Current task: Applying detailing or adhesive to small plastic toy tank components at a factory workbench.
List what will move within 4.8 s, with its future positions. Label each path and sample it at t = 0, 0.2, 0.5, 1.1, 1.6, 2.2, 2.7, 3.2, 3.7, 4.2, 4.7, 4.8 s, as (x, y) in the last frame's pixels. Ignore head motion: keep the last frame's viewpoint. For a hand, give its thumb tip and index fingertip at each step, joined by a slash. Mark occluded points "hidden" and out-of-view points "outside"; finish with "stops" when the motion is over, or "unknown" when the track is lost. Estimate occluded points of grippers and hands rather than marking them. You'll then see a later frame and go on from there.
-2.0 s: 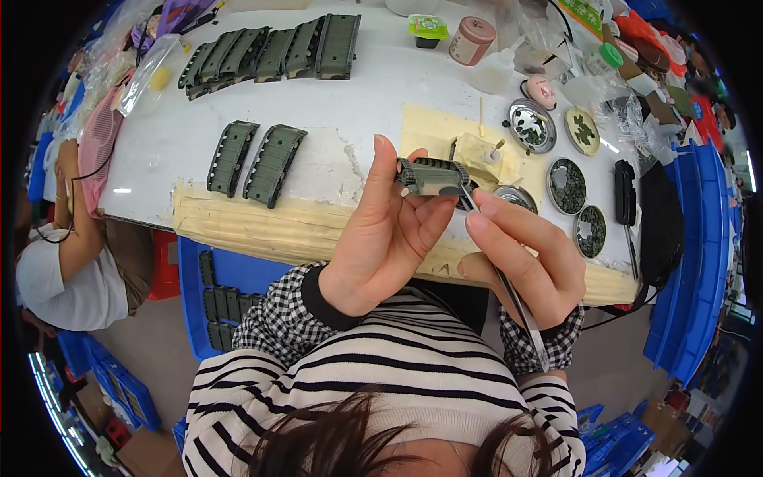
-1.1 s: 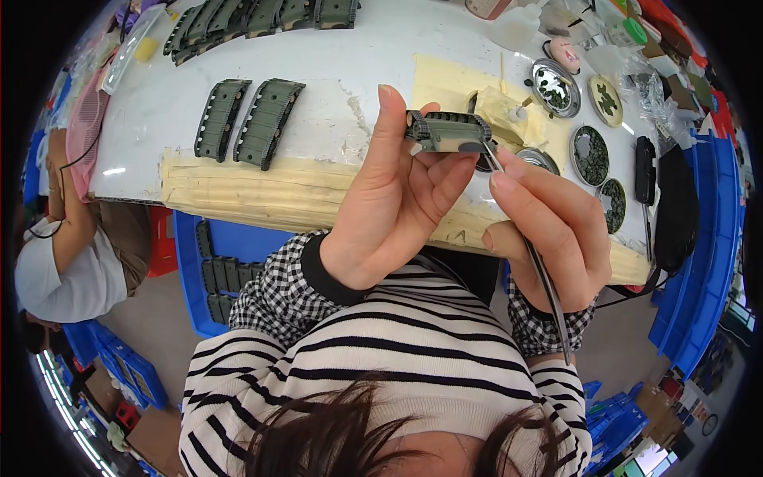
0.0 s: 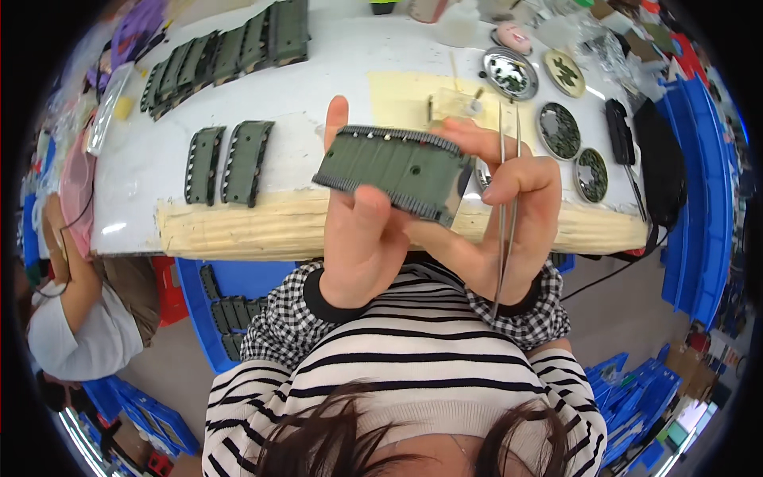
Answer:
green camouflage toy tank hull: (393, 172) (460, 224) (441, 247) (408, 198) (410, 191) (408, 192) (411, 203) (412, 198) (421, 201) (418, 201) (416, 209) (411, 207)
metal tweezers: (508, 209) (556, 219) (606, 219) (561, 127) (618, 150) (507, 213) (478, 286) (508, 223) (495, 230) (539, 235) (614, 196) (609, 192)
left hand: (348, 187)/(342, 107) (329, 192)/(425, 138) (429, 261)/(460, 227) (418, 203)/(421, 165) (421, 200)/(417, 152) (427, 199)/(435, 194) (412, 185)/(423, 214) (419, 206)/(358, 115) (422, 216)/(381, 131) (424, 207)/(352, 118) (430, 209)/(403, 132) (425, 208)/(396, 132)
right hand: (403, 240)/(484, 185) (470, 265)/(541, 210) (564, 234)/(576, 205) (549, 126)/(552, 121) (581, 127)/(583, 110) (441, 200)/(441, 187) (459, 232)/(436, 197) (465, 169)/(468, 152) (461, 181)/(461, 160) (491, 186)/(490, 158) (596, 182)/(600, 177) (590, 179)/(593, 172)

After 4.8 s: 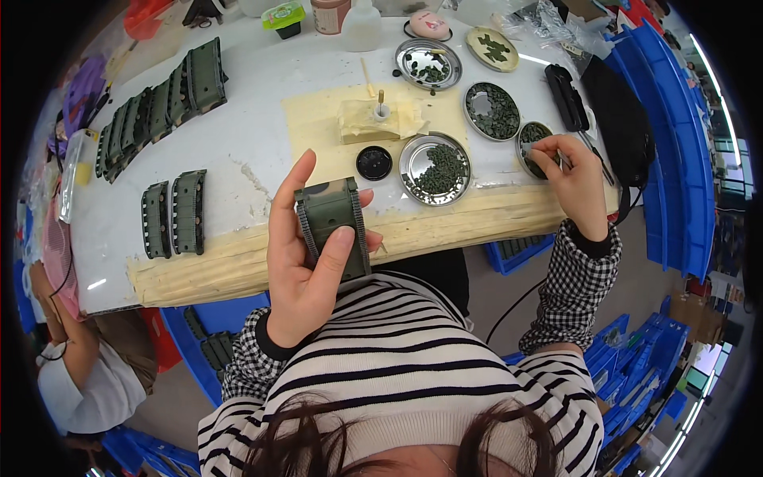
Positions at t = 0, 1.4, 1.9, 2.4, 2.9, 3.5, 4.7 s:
green camouflage toy tank hull: (333, 230) (328, 219) (340, 225) (346, 228) (351, 215) (324, 237) (335, 243)
metal tweezers: (563, 163) (417, 286) (418, 258) (411, 271) (444, 241) (426, 121) (484, 163)
thin glue applicator needle: (380, 98) (380, 98) (380, 98) (380, 98) (380, 98) (383, 100) (390, 141)
left hand: (345, 229)/(307, 158) (337, 223)/(351, 215) (353, 241)/(300, 157) (357, 242)/(310, 158) (356, 235)/(324, 157) (293, 199)/(339, 169) (295, 202)/(352, 168)
right hand: (539, 155)/(541, 147) (365, 227)/(356, 213) (357, 202)/(354, 186) (366, 213)/(347, 191) (378, 203)/(365, 175) (403, 98)/(396, 80) (409, 125)/(407, 120)

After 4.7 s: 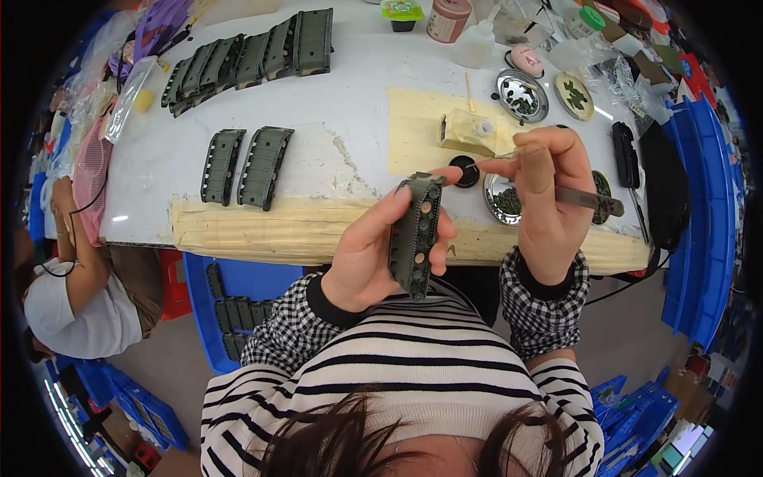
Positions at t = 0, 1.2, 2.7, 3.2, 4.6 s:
green camouflage toy tank hull: (416, 234) hidden (422, 211) (421, 212) (284, 150)
metal tweezers: (572, 197) (550, 208) (508, 263) (508, 267) (532, 243)
thin glue applicator needle: (503, 156) (481, 174) (499, 125) stops
right hand: (522, 148)/(517, 143) (501, 168)/(495, 154) (450, 227)/(460, 179) (449, 228)/(459, 181) (491, 210)/(495, 179)

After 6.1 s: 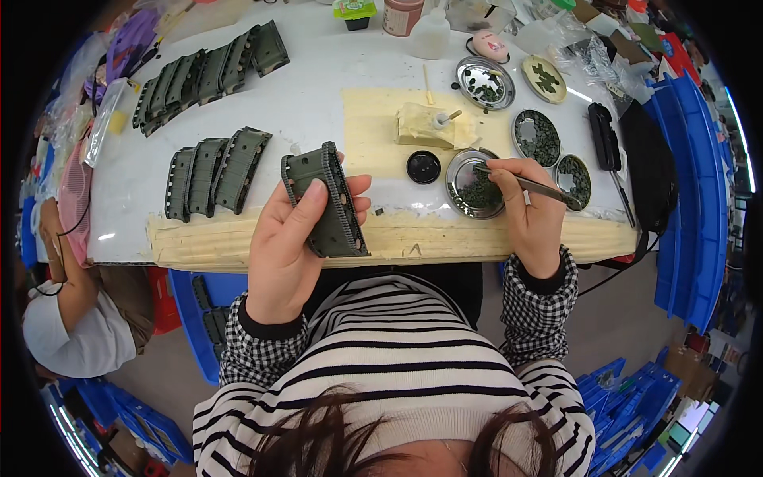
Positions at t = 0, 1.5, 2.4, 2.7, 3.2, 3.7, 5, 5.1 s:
green camouflage toy tank hull: (324, 200) (390, 246) (387, 241) (325, 196) (338, 200) stops
metal tweezers: (529, 185) (479, 252) (475, 260) (503, 186) (492, 185) (484, 234) (473, 239) (473, 241)
left hand: (311, 181)/(333, 156) (374, 192)/(391, 224) (370, 196)/(401, 196) (329, 199)/(321, 138) (331, 190)/(344, 156) (330, 186)/(347, 160) (339, 194)/(349, 163) (342, 191)/(346, 165)
right hand: (496, 173)/(496, 168) (421, 258)/(415, 220) (421, 251)/(416, 216) (476, 170)/(457, 168) (457, 169)/(445, 167) (447, 221)/(422, 211) (427, 228)/(410, 215) (427, 227)/(410, 215)

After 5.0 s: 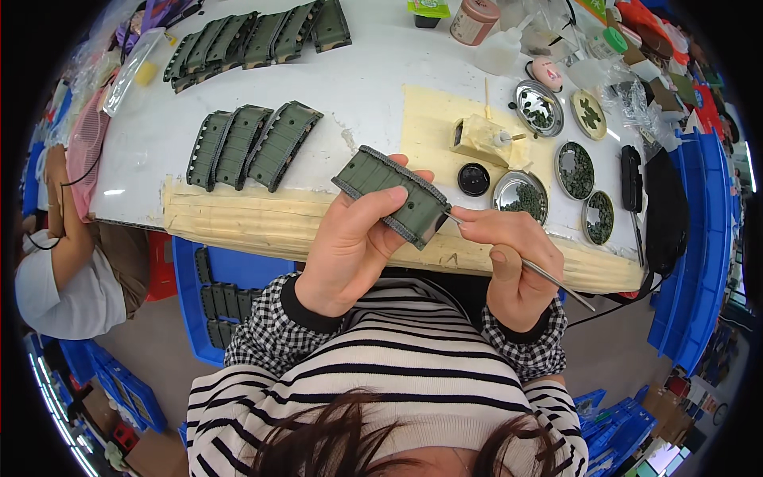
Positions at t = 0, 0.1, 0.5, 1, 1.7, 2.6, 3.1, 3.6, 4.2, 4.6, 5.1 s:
green camouflage toy tank hull: (391, 196) (391, 197) (394, 198) (396, 203) (399, 204) (399, 208) (397, 207) (379, 169) (398, 164) (386, 185) (404, 198)
metal tweezers: (522, 260) (522, 262) (520, 281) (521, 289) (510, 293) (513, 296) (513, 291) (537, 288) (528, 304) (575, 221) (565, 212)
left hand: (393, 191)/(403, 161) (397, 189)/(400, 162) (393, 192)/(401, 158) (393, 197)/(401, 159) (389, 196)/(405, 159) (393, 204)/(398, 163) (392, 206)/(392, 163) (311, 138)/(389, 125) (327, 133)/(416, 134) (389, 182)/(395, 140) (405, 188)/(412, 155)
right hand: (479, 241)/(468, 227) (479, 241)/(467, 227) (474, 260)/(470, 237) (483, 259)/(475, 239) (461, 292)/(474, 249) (486, 262)/(475, 238) (492, 260)/(472, 235) (521, 309)/(503, 248) (488, 310)/(492, 254) (555, 205)/(546, 194) (541, 196)/(535, 190)

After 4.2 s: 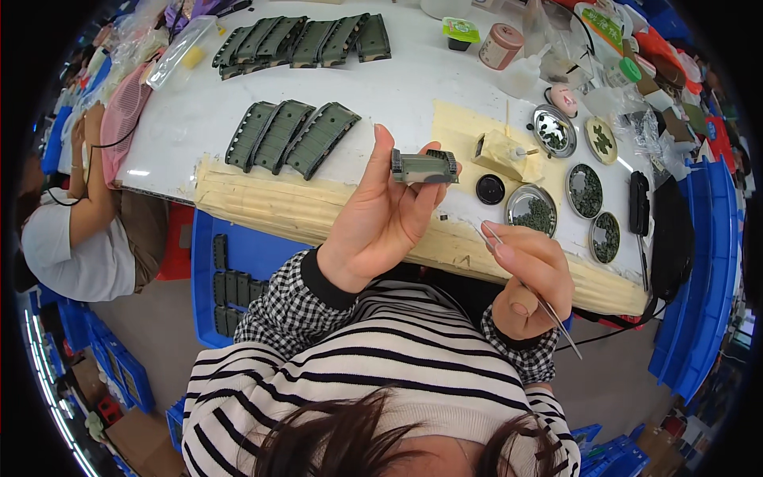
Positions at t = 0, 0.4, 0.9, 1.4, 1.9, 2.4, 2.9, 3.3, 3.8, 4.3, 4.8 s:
green camouflage toy tank hull: (423, 167) (411, 184) (426, 196) (458, 224) (454, 229) (453, 229) (454, 229) (452, 231) (417, 193) (410, 191) (423, 196)
metal tweezers: (532, 292) (581, 233) (571, 225) (547, 228) (501, 298) (499, 298) (501, 296) (549, 263) (541, 215) (574, 254) (525, 274)
left hand: (364, 132)/(441, 142) (415, 180)/(422, 146) (429, 186)/(437, 160) (461, 203)/(465, 227) (446, 192)/(460, 222) (447, 193)/(460, 221) (447, 194)/(460, 225) (452, 204)/(473, 195) (426, 193)/(433, 154) (411, 178)/(413, 158) (419, 175)/(428, 166)
right hand: (495, 296)/(501, 244) (562, 217)/(555, 208) (550, 208)/(545, 203) (520, 217)/(493, 214) (459, 281)/(465, 241) (456, 281)/(467, 239) (457, 282)/(465, 241) (520, 237)/(507, 223) (511, 195)/(505, 190) (535, 220)/(524, 211) (486, 261)/(476, 244)

